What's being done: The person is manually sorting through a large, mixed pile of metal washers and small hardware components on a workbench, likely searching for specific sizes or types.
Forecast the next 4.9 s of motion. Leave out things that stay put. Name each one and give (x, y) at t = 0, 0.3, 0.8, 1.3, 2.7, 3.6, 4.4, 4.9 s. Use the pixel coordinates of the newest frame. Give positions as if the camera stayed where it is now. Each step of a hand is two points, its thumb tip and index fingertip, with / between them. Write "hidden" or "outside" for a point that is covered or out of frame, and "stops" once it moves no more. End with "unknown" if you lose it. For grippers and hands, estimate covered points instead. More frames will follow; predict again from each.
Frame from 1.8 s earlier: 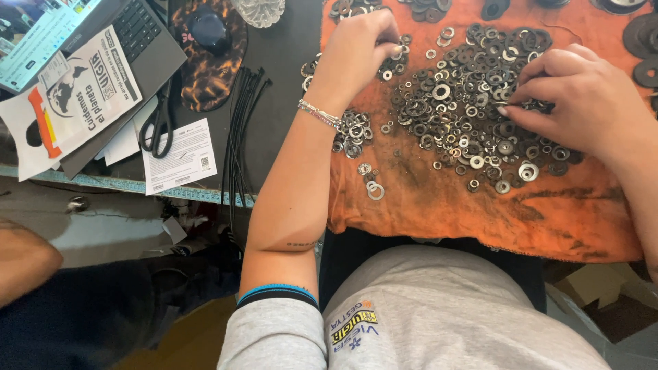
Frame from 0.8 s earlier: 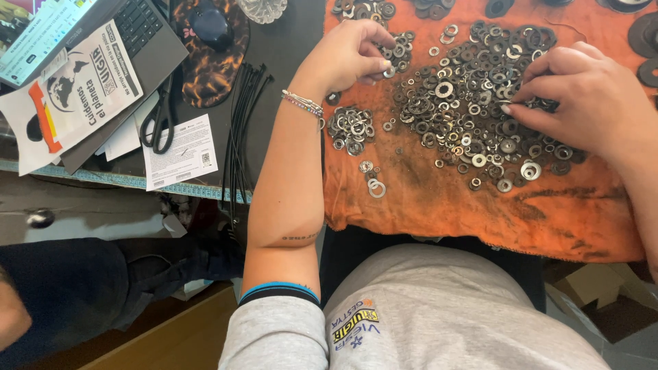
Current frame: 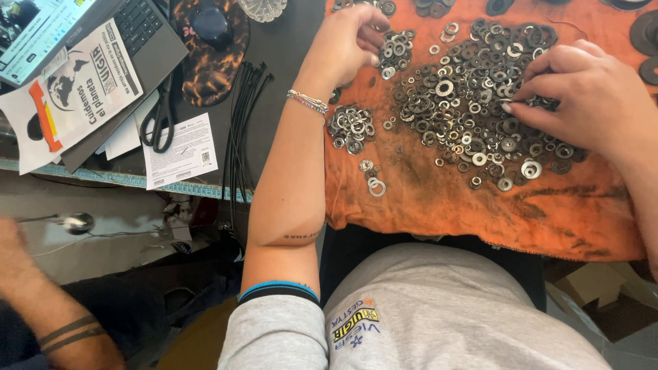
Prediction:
left hand: (368, 54)/(386, 28) (366, 79)/(373, 54) (361, 75)/(378, 56) (439, 90)/(447, 69) (461, 105)/(462, 76) (467, 77)/(464, 85) (391, 43)/(392, 44) (471, 77)/(470, 62)
right hand: (512, 105)/(525, 98) (514, 103)/(524, 98) (513, 103)/(527, 96) (512, 101)/(524, 91) (512, 93)/(524, 87) (520, 79)/(536, 73) (524, 77)/(537, 71) (526, 76)/(541, 69)

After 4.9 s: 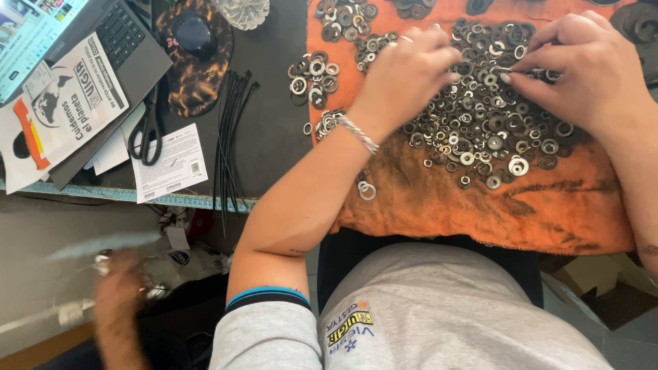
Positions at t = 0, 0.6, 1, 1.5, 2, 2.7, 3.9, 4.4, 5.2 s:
left hand: (454, 78)/(453, 63) (459, 85)/(460, 74) (425, 66)/(417, 56) (430, 66)/(421, 53) (400, 117)/(422, 84) (438, 106)/(459, 66) (413, 139)/(453, 77) (456, 99)/(470, 39) (455, 96)/(487, 41)
right hand: (509, 74)/(523, 66) (508, 75)/(523, 66) (509, 77)/(519, 71) (508, 78)/(518, 73) (502, 85)/(513, 78) (463, 124)/(475, 111) (500, 115)/(503, 108) (518, 88)/(530, 79) (486, 126)/(496, 119)

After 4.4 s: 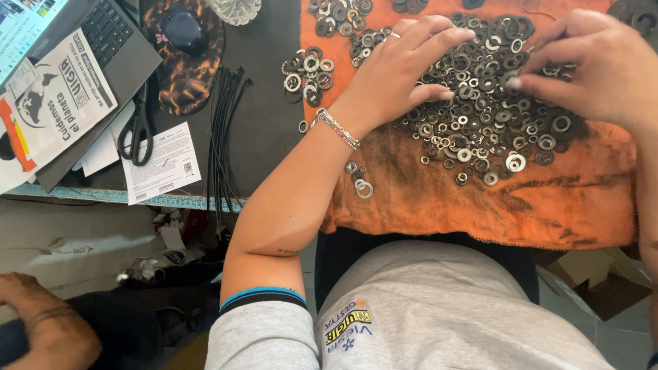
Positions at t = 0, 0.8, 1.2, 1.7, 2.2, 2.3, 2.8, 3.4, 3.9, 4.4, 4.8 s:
left hand: (451, 99)/(464, 37) (449, 95)/(482, 39) (454, 115)/(491, 60) (494, 145)/(492, 129) (488, 156)/(491, 139) (493, 145)/(490, 130) (345, 19)/(348, 15) (355, 42)/(357, 40) (363, 27)/(370, 25) (374, 25)/(378, 22) (376, 39)/(392, 38)
right hand: (513, 87)/(525, 77) (481, 125)/(491, 118) (505, 158)/(509, 151) (520, 110)/(528, 99) (521, 101)/(528, 93) (520, 101)/(527, 94) (515, 100)/(525, 96) stops

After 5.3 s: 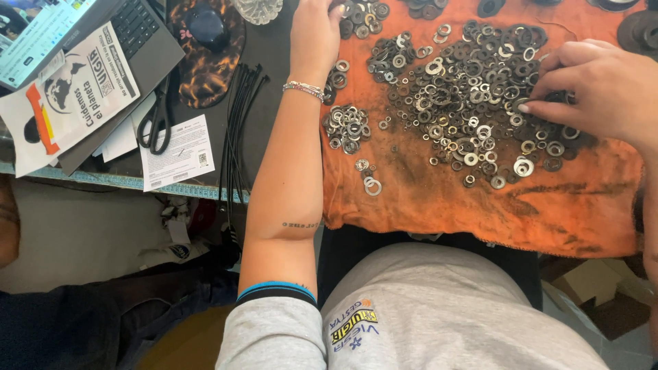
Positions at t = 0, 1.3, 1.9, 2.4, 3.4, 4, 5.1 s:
left hand: (338, 7)/(338, 3) (435, 53)/(454, 24) (418, 39)/(427, 39) (390, 37)/(392, 27) (370, 17)/(365, 24) (364, 60)/(366, 31) (385, 79)/(406, 34)

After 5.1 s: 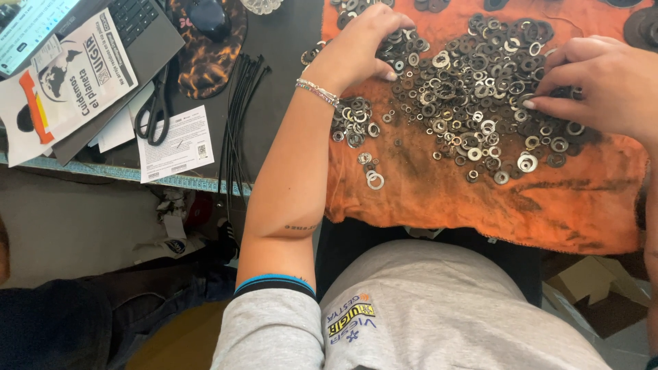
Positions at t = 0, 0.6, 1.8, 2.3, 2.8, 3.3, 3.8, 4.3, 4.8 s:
left hand: (388, 75)/(410, 29) (414, 51)/(436, 7) (445, 96)/(475, 54) (442, 98)/(475, 45) (430, 91)/(461, 41) (404, 111)/(444, 76) (442, 101)/(478, 66) (456, 125)/(466, 96) (455, 155)/(475, 127)
right hand: (531, 103)/(541, 94) (534, 85)/(546, 74) (508, 87)/(518, 79) (486, 111)/(498, 103) (495, 107)/(509, 100) (501, 107)/(515, 99) (498, 119)/(507, 110) (501, 106)/(514, 97) (511, 93)/(526, 88)

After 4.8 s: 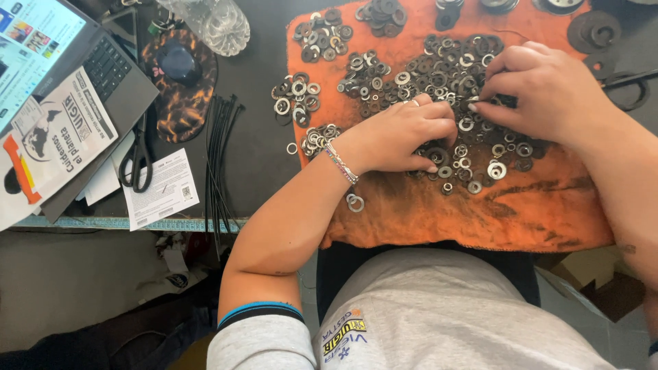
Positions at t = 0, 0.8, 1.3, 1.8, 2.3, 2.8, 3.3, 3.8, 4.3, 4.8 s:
large dark washer: (436, 156) (463, 9) hidden hidden hidden hidden hidden hidden hidden hidden
grey flat washer: hidden hidden hidden hidden hidden hidden hidden (467, 122) (525, 58) hidden
left hand: (431, 172)/(444, 145) (487, 29)/(477, 27) outside (410, 44)/(412, 23) (387, 66)/(389, 38) (391, 67)/(397, 42) (391, 69)/(400, 47) (395, 72)/(404, 52) (393, 70)/(405, 52) (386, 68)/(402, 49)
right hand: (476, 106)/(489, 101) (563, 10)/(571, 17) (551, 24)/(563, 30) (502, 61)/(516, 55) (492, 87)/(508, 85) (501, 64)/(508, 60) (473, 119)/(478, 112) (469, 126)/(474, 120) (529, 62)/(543, 55) (536, 74)/(550, 68)

